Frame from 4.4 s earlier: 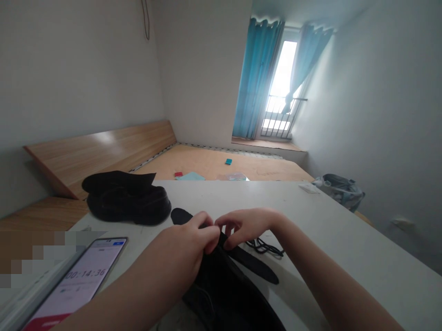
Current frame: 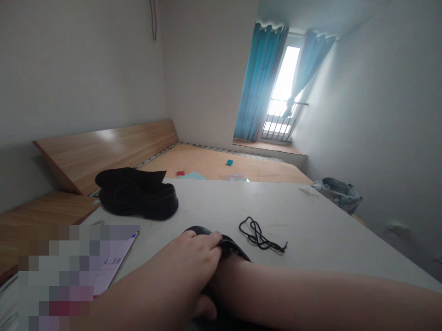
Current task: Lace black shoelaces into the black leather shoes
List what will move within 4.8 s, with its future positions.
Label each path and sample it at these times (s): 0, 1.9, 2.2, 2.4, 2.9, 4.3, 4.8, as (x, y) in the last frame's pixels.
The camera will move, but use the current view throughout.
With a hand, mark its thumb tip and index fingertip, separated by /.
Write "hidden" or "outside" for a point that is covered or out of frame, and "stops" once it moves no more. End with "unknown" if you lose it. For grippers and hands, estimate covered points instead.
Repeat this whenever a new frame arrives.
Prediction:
black leather shoe: (222, 256) (224, 265) (227, 275) (227, 275) (228, 275) hidden (222, 256)

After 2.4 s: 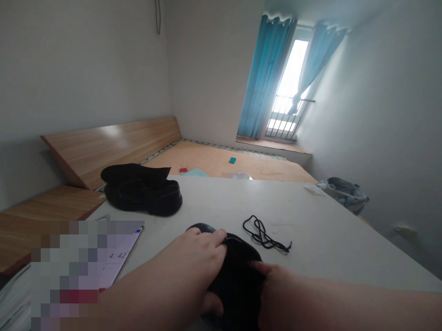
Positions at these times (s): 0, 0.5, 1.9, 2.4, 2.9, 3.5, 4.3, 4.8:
black leather shoe: (233, 274) (234, 274) hidden (227, 254) (231, 250) (235, 268) stops
black shoelace: (264, 235) (264, 235) (264, 235) (264, 235) (264, 235) (246, 217) (221, 191) (221, 220)

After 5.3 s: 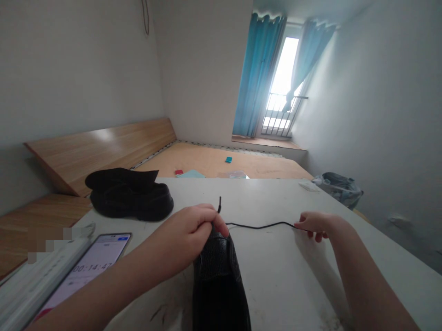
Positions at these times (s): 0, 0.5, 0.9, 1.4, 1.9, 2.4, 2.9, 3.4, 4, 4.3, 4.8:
black shoelace: (228, 224) (218, 216) (218, 214) (220, 214) (223, 214) (219, 235) (197, 205) (187, 241) (195, 242) (188, 254) (173, 274)
left hand: (211, 223)/(225, 239) (233, 236)/(226, 254) (230, 245)/(225, 254) (231, 244)/(229, 248) (228, 239)/(228, 245) (211, 201)/(222, 203) unknown
right hand: (294, 226)/(297, 226) (256, 209)/(252, 213) (241, 249)/(246, 252) (237, 250)/(243, 251) (235, 239)/(238, 239) (238, 218)/(235, 236) (236, 218)/(233, 235) (237, 218)/(235, 234) (240, 208)/(240, 215) (206, 240)/(211, 241) (205, 252)/(202, 242)

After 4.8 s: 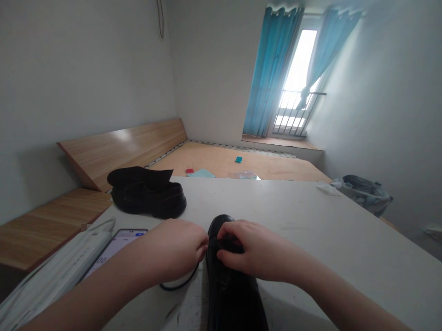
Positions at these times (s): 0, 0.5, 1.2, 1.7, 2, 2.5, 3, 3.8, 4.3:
black leather shoe: (233, 280) (232, 281) (243, 280) (243, 280) (243, 280) (243, 280) (243, 280) (236, 279) (237, 280)
black shoelace: (189, 277) (190, 278) (216, 240) (219, 239) (221, 239) (224, 237) (235, 237) (240, 236) (243, 243)
left hand: (204, 247)/(199, 263) (205, 247)/(202, 262) (237, 208)/(237, 211) (236, 202)/(237, 200) (237, 201)/(237, 205) (239, 204)/(240, 207) (231, 203)/(240, 195) (231, 239)/(228, 244) (228, 238)/(227, 243)
right hand: (221, 256)/(218, 245) (223, 243)/(216, 247) (237, 199)/(247, 213) (238, 200)/(238, 211) (239, 200)/(240, 215) (238, 203)/(243, 219) (257, 210)/(256, 219) (239, 228)/(249, 247) (239, 236)/(247, 254)

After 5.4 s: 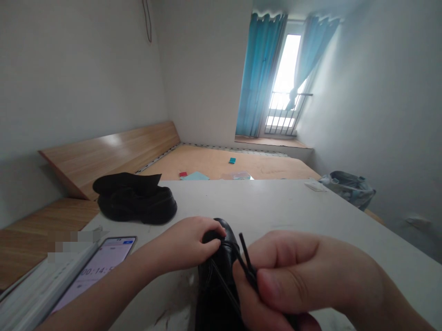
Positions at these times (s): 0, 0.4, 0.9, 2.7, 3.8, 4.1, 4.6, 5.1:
black shoelace: (224, 276) (224, 276) (249, 245) (221, 242) (222, 245) (223, 245) (232, 255) (222, 244)
left hand: (220, 246)/(230, 243) (218, 231)/(227, 237) unknown

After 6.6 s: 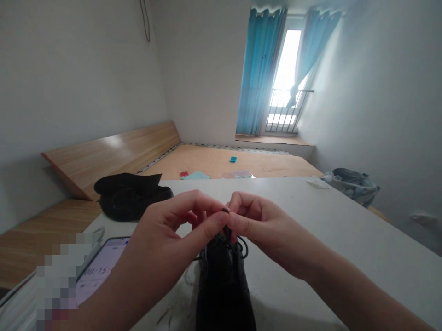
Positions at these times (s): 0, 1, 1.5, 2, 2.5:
black shoelace: (228, 236) (225, 244) (228, 243) (233, 243) (231, 254)
left hand: (225, 215)/(224, 224) (223, 247)/(224, 253) (221, 234)/(234, 233) unknown
right hand: (218, 222)/(227, 225) (234, 246)/(238, 264) unknown

